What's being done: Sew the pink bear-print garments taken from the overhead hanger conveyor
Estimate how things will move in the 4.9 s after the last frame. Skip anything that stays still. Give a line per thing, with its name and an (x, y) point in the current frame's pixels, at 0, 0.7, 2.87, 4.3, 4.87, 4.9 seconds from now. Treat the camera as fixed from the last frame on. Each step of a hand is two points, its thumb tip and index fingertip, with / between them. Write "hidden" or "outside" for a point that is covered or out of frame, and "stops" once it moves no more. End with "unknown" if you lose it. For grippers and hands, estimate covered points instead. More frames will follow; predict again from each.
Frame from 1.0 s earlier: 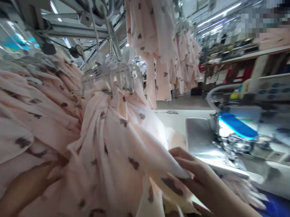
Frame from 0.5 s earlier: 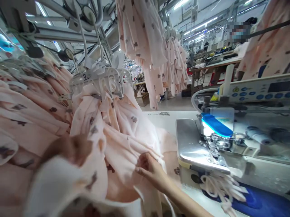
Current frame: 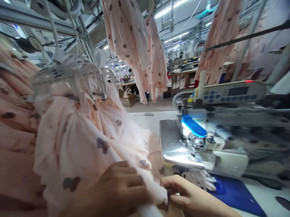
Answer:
pink bear-print garment: (93, 154) (125, 143) (138, 158) (143, 150) (144, 160) (144, 160)
left hand: (154, 191)/(154, 193) (158, 138)/(159, 141) unknown
right hand: (173, 206)/(169, 205) (207, 150)/(203, 145) (202, 162)/(198, 167) (202, 164)/(196, 150) (202, 184)/(196, 178) (200, 186)/(194, 184)

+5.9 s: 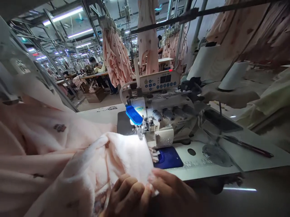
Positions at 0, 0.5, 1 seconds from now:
pink bear-print garment: (88, 174) (89, 164) (88, 152)
left hand: (144, 193)/(148, 192) (134, 169)/(143, 157) (127, 148)/(136, 136)
right hand: (157, 189)/(150, 182) (159, 172)/(151, 177) (150, 146)/(144, 145)

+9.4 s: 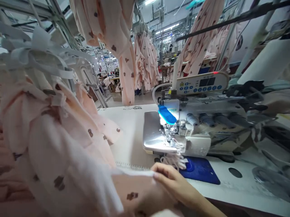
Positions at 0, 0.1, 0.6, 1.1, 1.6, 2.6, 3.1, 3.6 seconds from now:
pink bear-print garment: (82, 166) (82, 165) (102, 158) (107, 155) (108, 150) (115, 151) (111, 154) (111, 156)
right hand: (149, 175)/(152, 181) (154, 163)/(155, 175) (176, 141)/(177, 140) (176, 171)/(169, 161) (176, 151)/(177, 153) (176, 170)/(176, 155) (174, 184)/(177, 196) (194, 186)/(181, 175)

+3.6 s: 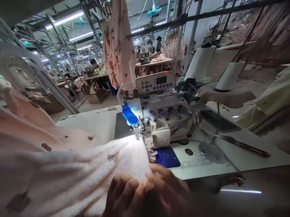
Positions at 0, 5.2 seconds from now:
pink bear-print garment: (82, 175) (45, 157)

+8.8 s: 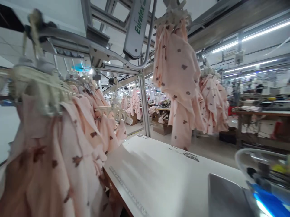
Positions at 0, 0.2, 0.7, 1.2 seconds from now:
pink bear-print garment on a clip hanger: hidden hidden (118, 165) (128, 170)

